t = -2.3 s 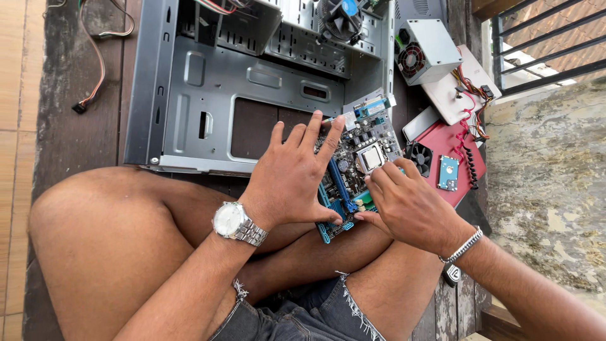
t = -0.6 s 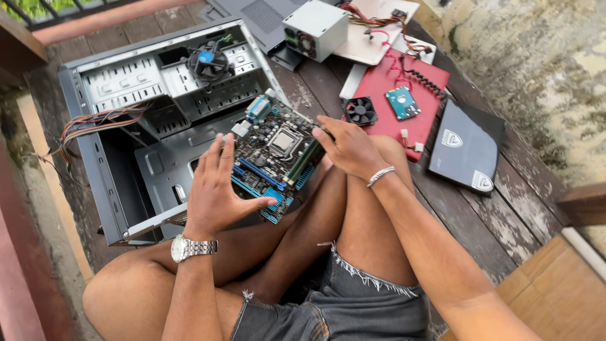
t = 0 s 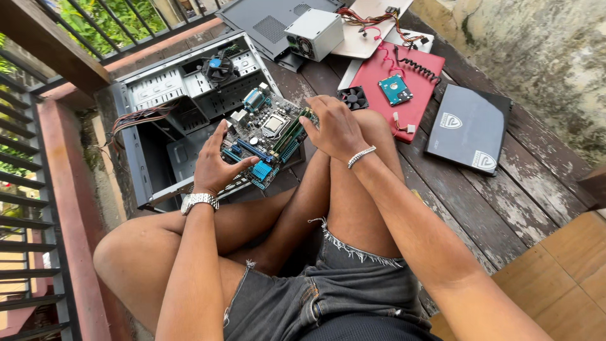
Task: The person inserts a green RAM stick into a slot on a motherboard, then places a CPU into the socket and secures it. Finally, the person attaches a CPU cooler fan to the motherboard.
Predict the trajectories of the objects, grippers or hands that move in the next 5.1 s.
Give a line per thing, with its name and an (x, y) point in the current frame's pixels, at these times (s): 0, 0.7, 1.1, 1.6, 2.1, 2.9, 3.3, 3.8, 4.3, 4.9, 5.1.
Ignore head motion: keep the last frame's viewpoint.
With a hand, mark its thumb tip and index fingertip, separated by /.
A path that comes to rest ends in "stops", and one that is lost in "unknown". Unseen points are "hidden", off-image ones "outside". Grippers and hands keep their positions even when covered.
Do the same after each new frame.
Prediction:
CPU cooler fan with blue label: (217, 67) (217, 67) (217, 67) (218, 69) (215, 50) (259, 72) (326, 26) (273, 72) (322, 33) (269, 99) (271, 95)
left hand: (259, 162)/(223, 119) (251, 149)/(218, 118) (237, 147)/(209, 123) (215, 143)/(205, 130) (217, 142)/(208, 130) (204, 125)/(199, 116) (225, 89)/(222, 82) (216, 117)/(211, 114) (215, 124)/(213, 121) (223, 123)/(224, 125) (224, 123)/(226, 126)
right hand: (301, 119)/(305, 100) (316, 117)/(318, 97) (278, 88)/(273, 63) (214, 92)/(201, 54) (211, 68)/(199, 37) (256, 96)/(258, 33) (309, 42)/outside (261, 95)/(266, 50) (313, 30)/(323, 23) (259, 117)/(257, 79) (263, 111)/(258, 74)

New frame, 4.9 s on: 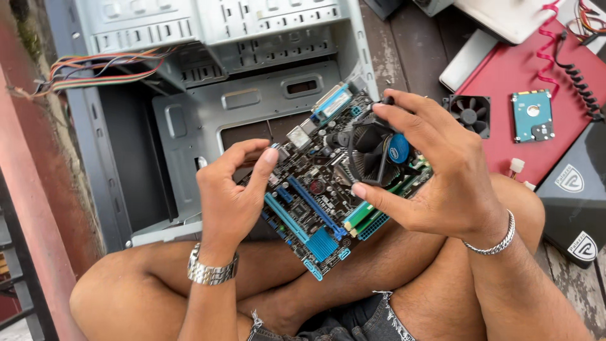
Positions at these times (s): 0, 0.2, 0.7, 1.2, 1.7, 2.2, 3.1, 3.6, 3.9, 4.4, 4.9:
CPU cooler fan with blue label: (381, 150) (380, 141) (387, 123) (378, 129) (357, 148) (359, 160) (355, 164) (359, 160) (359, 162) (359, 159) (363, 157)
left hand: (273, 152)/(270, 145) (275, 155)/(273, 150) (277, 158)/(275, 149) (280, 158)/(275, 146) (279, 157)/(273, 146) (276, 156)/(272, 148) (276, 156)/(272, 149) (305, 167)/(274, 137) (308, 168)/(277, 142) (323, 156)/(285, 143) (316, 151)/(286, 144)
right hand: (353, 184)/(377, 111) (361, 170)/(382, 97) (366, 156)/(399, 80) (360, 163)/(387, 91) (346, 179)/(355, 116) (347, 193)/(353, 129) (341, 196)/(344, 139) (395, 133)/(412, 101) (405, 143)/(408, 101) (389, 161)/(380, 127) (395, 162)/(391, 130)

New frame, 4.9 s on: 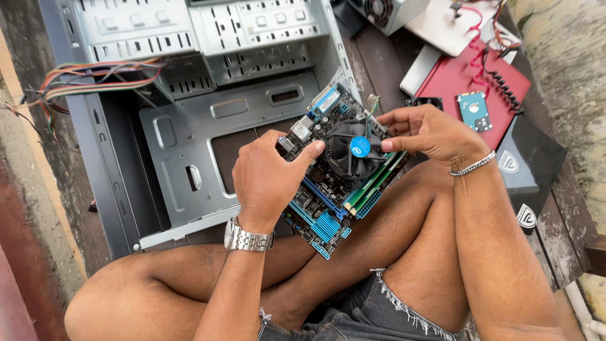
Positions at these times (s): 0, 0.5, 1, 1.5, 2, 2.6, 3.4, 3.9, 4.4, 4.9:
black and blue motherboard: (339, 170) (338, 171) (336, 172) (339, 171) (341, 170) (340, 171) (354, 171) (359, 172) (356, 171) (351, 171)
CPU cooler fan with blue label: (353, 149) (353, 150) (352, 151) (353, 153) (355, 157) (354, 154) (361, 152) (366, 155) stops
left hand: (320, 141)/(287, 141) (327, 145)/(279, 134) (329, 145)/(280, 131) (356, 181)/(276, 132) (359, 188)/(277, 129) (356, 187)/(277, 132) (388, 152)/(321, 95) (386, 163)/(341, 98) (378, 160)/(362, 109) (381, 161)/(356, 107)
right hand: (380, 151)/(373, 126) (384, 149)/(374, 126) (382, 151)/(372, 127) (356, 112)/(353, 81) (355, 118)/(358, 94) (354, 118)/(356, 97) (396, 121)/(387, 114) (388, 120)/(383, 123) (416, 138)/(406, 137) (408, 141)/(414, 149)

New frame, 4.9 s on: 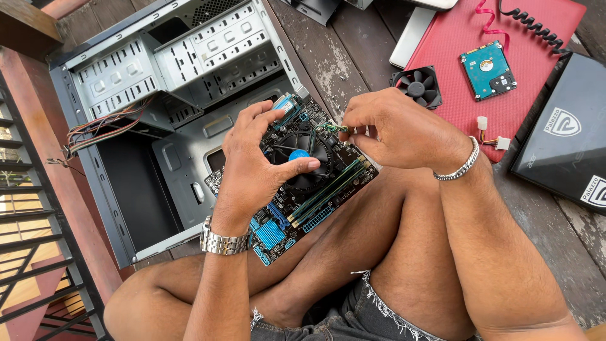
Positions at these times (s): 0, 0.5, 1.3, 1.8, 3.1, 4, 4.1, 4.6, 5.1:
black and blue motherboard: (289, 178) (290, 178) (295, 176) (291, 171) (290, 169) (288, 171) (288, 170) (291, 171) (298, 170)
left hand: (318, 164)/(286, 112) (316, 164)/(285, 111) (317, 161)/(307, 149) stops
right hand: (350, 137)/(357, 144) (339, 138)/(345, 138) (354, 128)/(344, 137) (356, 131)/(351, 136) (355, 135)/(362, 143) (362, 132)/(361, 136) (366, 133)/(354, 133) (356, 134)/(338, 116) (351, 143)/(333, 144)

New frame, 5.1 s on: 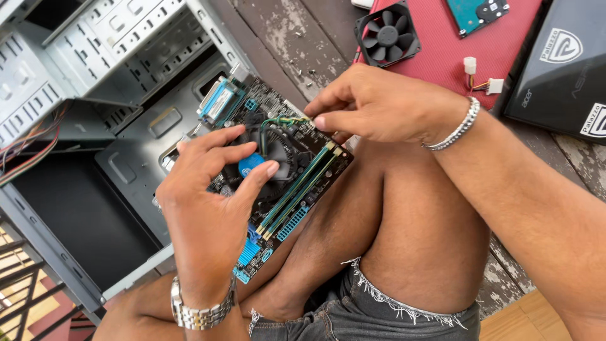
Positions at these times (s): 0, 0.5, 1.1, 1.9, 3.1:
black and blue motherboard: (256, 175) (259, 174) (259, 174) (260, 180) (233, 200)
CPU cooler fan with blue label: (259, 166) (258, 166) (259, 165) (256, 167) (217, 212)
left hand: (273, 159)/(256, 148) (274, 159)/(258, 146) (274, 162)/(258, 149) (150, 227)/(130, 234) (174, 185)/(141, 145)
right hand: (316, 127)/(296, 129) (307, 124)/(306, 137) (307, 100)/(315, 128) (314, 81)/(315, 79) (309, 174)/(312, 219)

